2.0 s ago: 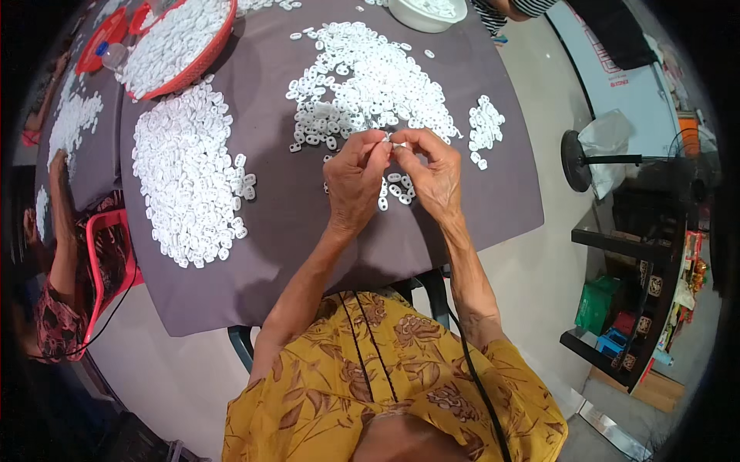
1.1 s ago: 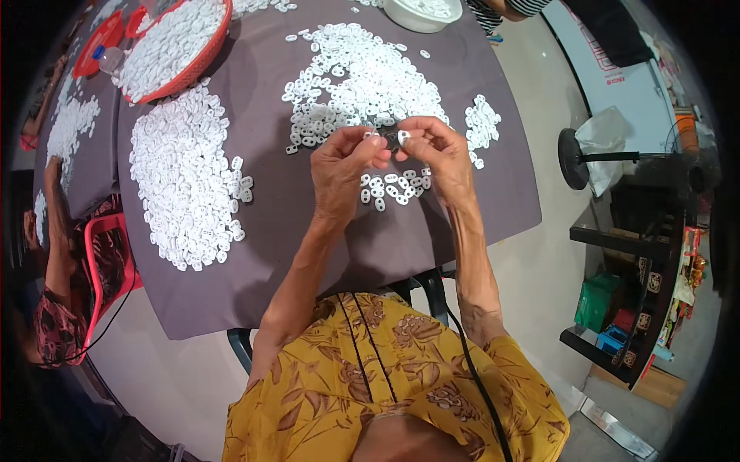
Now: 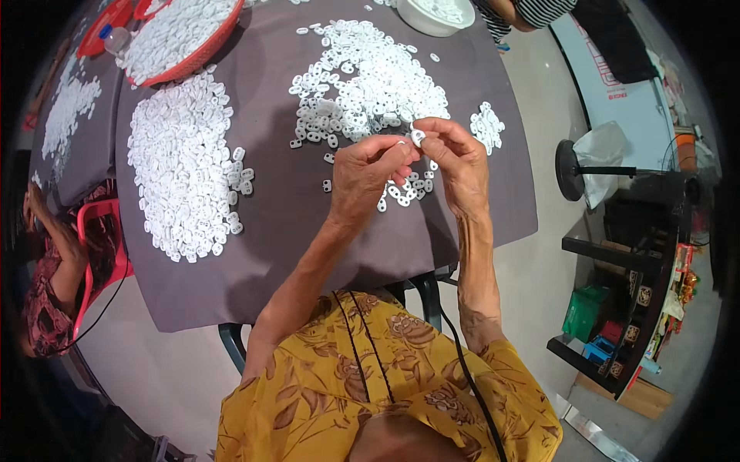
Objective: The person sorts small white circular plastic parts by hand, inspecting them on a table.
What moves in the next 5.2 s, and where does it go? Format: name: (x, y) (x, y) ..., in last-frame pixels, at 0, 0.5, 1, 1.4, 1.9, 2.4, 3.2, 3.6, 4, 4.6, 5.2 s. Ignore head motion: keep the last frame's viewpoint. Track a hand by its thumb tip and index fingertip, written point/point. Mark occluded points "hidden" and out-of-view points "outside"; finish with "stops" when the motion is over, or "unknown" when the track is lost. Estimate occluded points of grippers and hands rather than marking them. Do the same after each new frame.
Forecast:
white oval plastic piece: (417, 136) (415, 138) (413, 138) (411, 140) (412, 145) (407, 146) (405, 150) (405, 151) stops
left hand: (403, 146)/(412, 145) (404, 149)/(410, 146) (403, 148)/(410, 147) (401, 150)/(408, 148) (400, 152)/(408, 149) (393, 147)/(399, 148) (396, 150)/(403, 152) (393, 145)/(399, 152) (396, 146)/(402, 157) stops
right hand: (424, 142)/(418, 125) (421, 142)/(416, 127) (418, 144)/(413, 130) (417, 147)/(413, 133) (416, 150)/(411, 141) (412, 151)/(408, 144) (409, 148)/(402, 144) (394, 162)/(403, 142) (398, 163)/(405, 144) (397, 162)/(404, 146) (395, 166)/(404, 150)

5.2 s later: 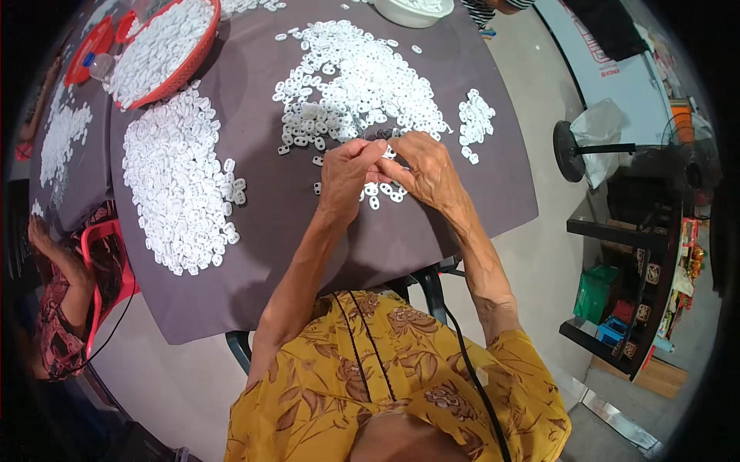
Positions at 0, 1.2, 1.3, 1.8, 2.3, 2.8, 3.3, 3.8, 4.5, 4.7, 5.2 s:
small white plastic buckle piece: (387, 154) (385, 154) (385, 154) (383, 150) (381, 159) (363, 149) (351, 141) (376, 143) (381, 140) (379, 140) (374, 138)
white oval plastic piece: hidden hidden hidden hidden hidden hidden (374, 120) (402, 130) (401, 132) (398, 132) (396, 136)
left hand: (382, 143)/(387, 156) (379, 143)/(384, 153) (378, 143)/(384, 155) (379, 145)/(385, 152) (381, 161)/(383, 161) (365, 151)/(364, 152) (353, 144)/(354, 143) (378, 148)/(381, 146) (385, 145)/(392, 144) (382, 144)/(389, 143) (378, 141)/(384, 141)
right hand: (383, 162)/(391, 146) (382, 160)/(393, 155) (381, 160)/(393, 155) (381, 162)/(387, 150) (393, 163)/(390, 165) (392, 156)/(395, 157) (381, 120)/(382, 115) (410, 129)/(409, 128) (409, 136)/(406, 123) (407, 138)/(404, 125) (403, 142)/(399, 123)

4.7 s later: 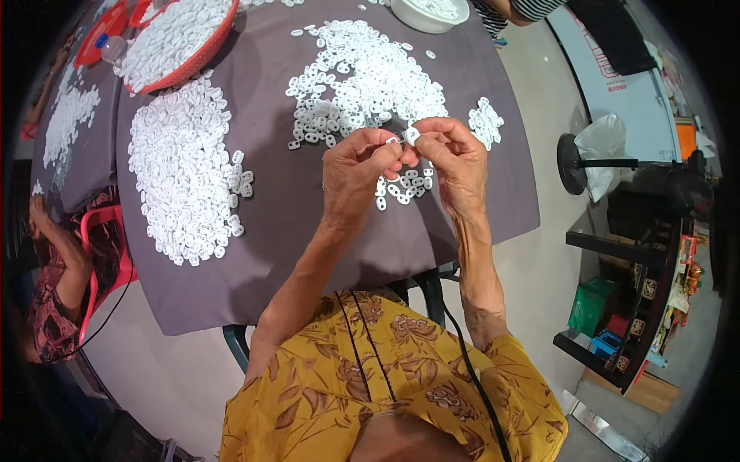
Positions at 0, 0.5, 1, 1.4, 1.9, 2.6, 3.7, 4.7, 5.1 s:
white oval plastic piece: (412, 135) (409, 138) (403, 145) (408, 137) (406, 147) (409, 137) (400, 139) (398, 145) (399, 147)
right hand: (420, 141)/(418, 128) (416, 145)/(413, 126) (409, 154)/(404, 140) (415, 134)/(407, 128) (415, 142)/(406, 135) (419, 139)/(416, 125) (410, 144)/(407, 135) (394, 156)/(398, 135) (395, 157)/(398, 137)

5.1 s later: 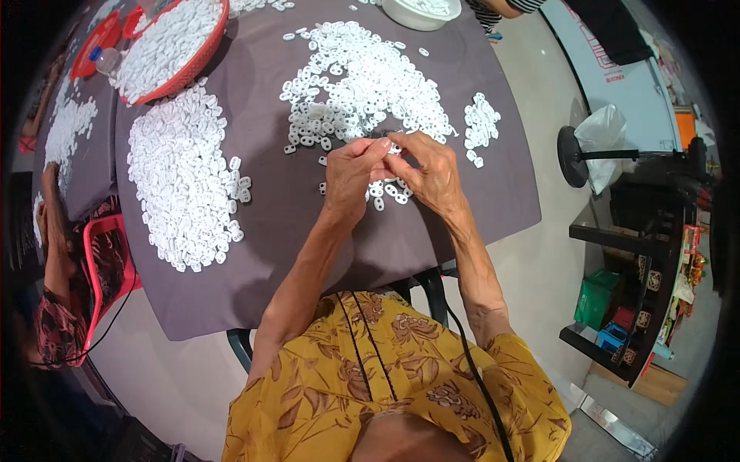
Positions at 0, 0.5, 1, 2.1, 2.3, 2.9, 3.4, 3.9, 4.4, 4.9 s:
small white plastic buckle piece: (391, 148) (391, 152) (392, 155) (393, 160) (395, 162) (395, 162) (318, 140) (222, 173) hidden hidden
white oval plastic piece: (394, 147) (394, 150) (395, 154) (394, 159) (396, 161) (396, 162) (318, 140) (222, 173) hidden hidden
left hand: (384, 140)/(392, 148) (386, 142)/(392, 150) (388, 145)/(393, 154) (387, 148)/(391, 156) (390, 152)/(393, 160) (387, 151)/(392, 160) (307, 137)/(313, 139) (224, 172)/(220, 168) (327, 164)/(323, 156) (315, 158)/(316, 156)
right hand: (391, 157)/(393, 136) (388, 161)/(395, 141) (389, 164)/(396, 147) (388, 167)/(399, 157) (389, 169)/(399, 159) (389, 168)/(395, 156) (414, 145)/(416, 135) (392, 148)/(390, 140) (379, 156)/(376, 150) (369, 159)/(374, 153)

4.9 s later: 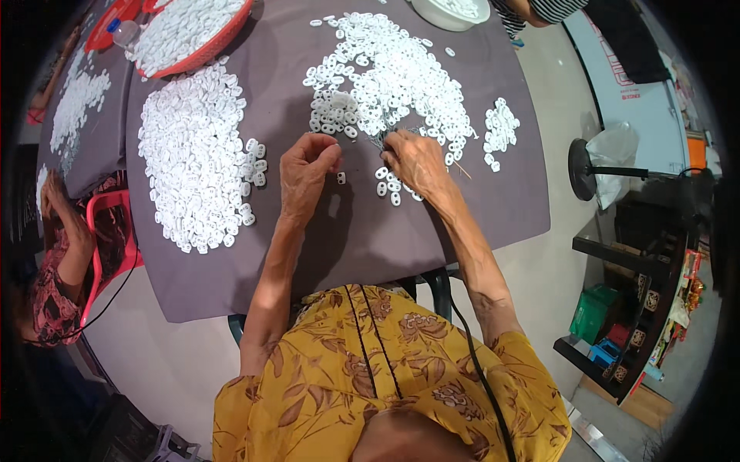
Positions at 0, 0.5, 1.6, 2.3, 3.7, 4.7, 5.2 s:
left hand: (336, 146)/(337, 145) (350, 148)/(351, 145) (389, 134)/(385, 126) (392, 135)/(390, 126) (392, 138)/(391, 128) (389, 140)/(391, 126) (381, 140)/(380, 131)
right hand: (388, 153)/(394, 148) (387, 147)/(392, 147) (406, 138)/(407, 132) (409, 136)/(410, 138) (403, 138)/(403, 145) (400, 139)/(399, 146) (411, 142)/(410, 143)

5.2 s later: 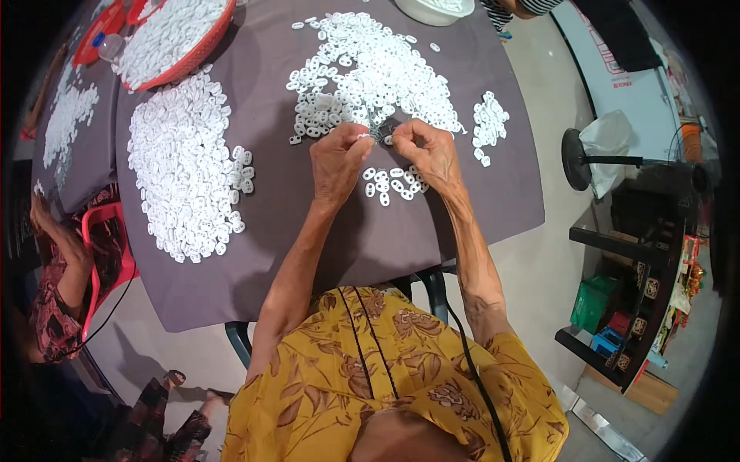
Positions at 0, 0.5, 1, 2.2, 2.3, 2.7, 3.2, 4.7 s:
small white plastic buckle piece: (364, 137) (396, 135) (407, 143) (405, 147) (406, 147) (400, 145) (398, 137) (372, 129)
thin metal pin: (391, 133) (405, 132) (415, 136) (410, 142) (411, 142) (406, 141) (403, 140) hidden
white oval plastic piece: (388, 140) hidden hidden hidden hidden hidden hidden (408, 128)
left hand: (367, 139)/(366, 130) (395, 137)/(397, 126) (402, 149)/(408, 131) (401, 151)/(404, 136) (402, 151)/(404, 136) (399, 152)/(399, 136) (397, 143)/(395, 130) (377, 131)/(379, 127)
right hand: (398, 140)/(397, 142) (414, 135)/(411, 131) (422, 138)/(421, 135) (419, 144)/(416, 143) (418, 145)/(416, 144) (411, 145)/(409, 146) (409, 145)/(407, 144) (411, 133)/(412, 126)

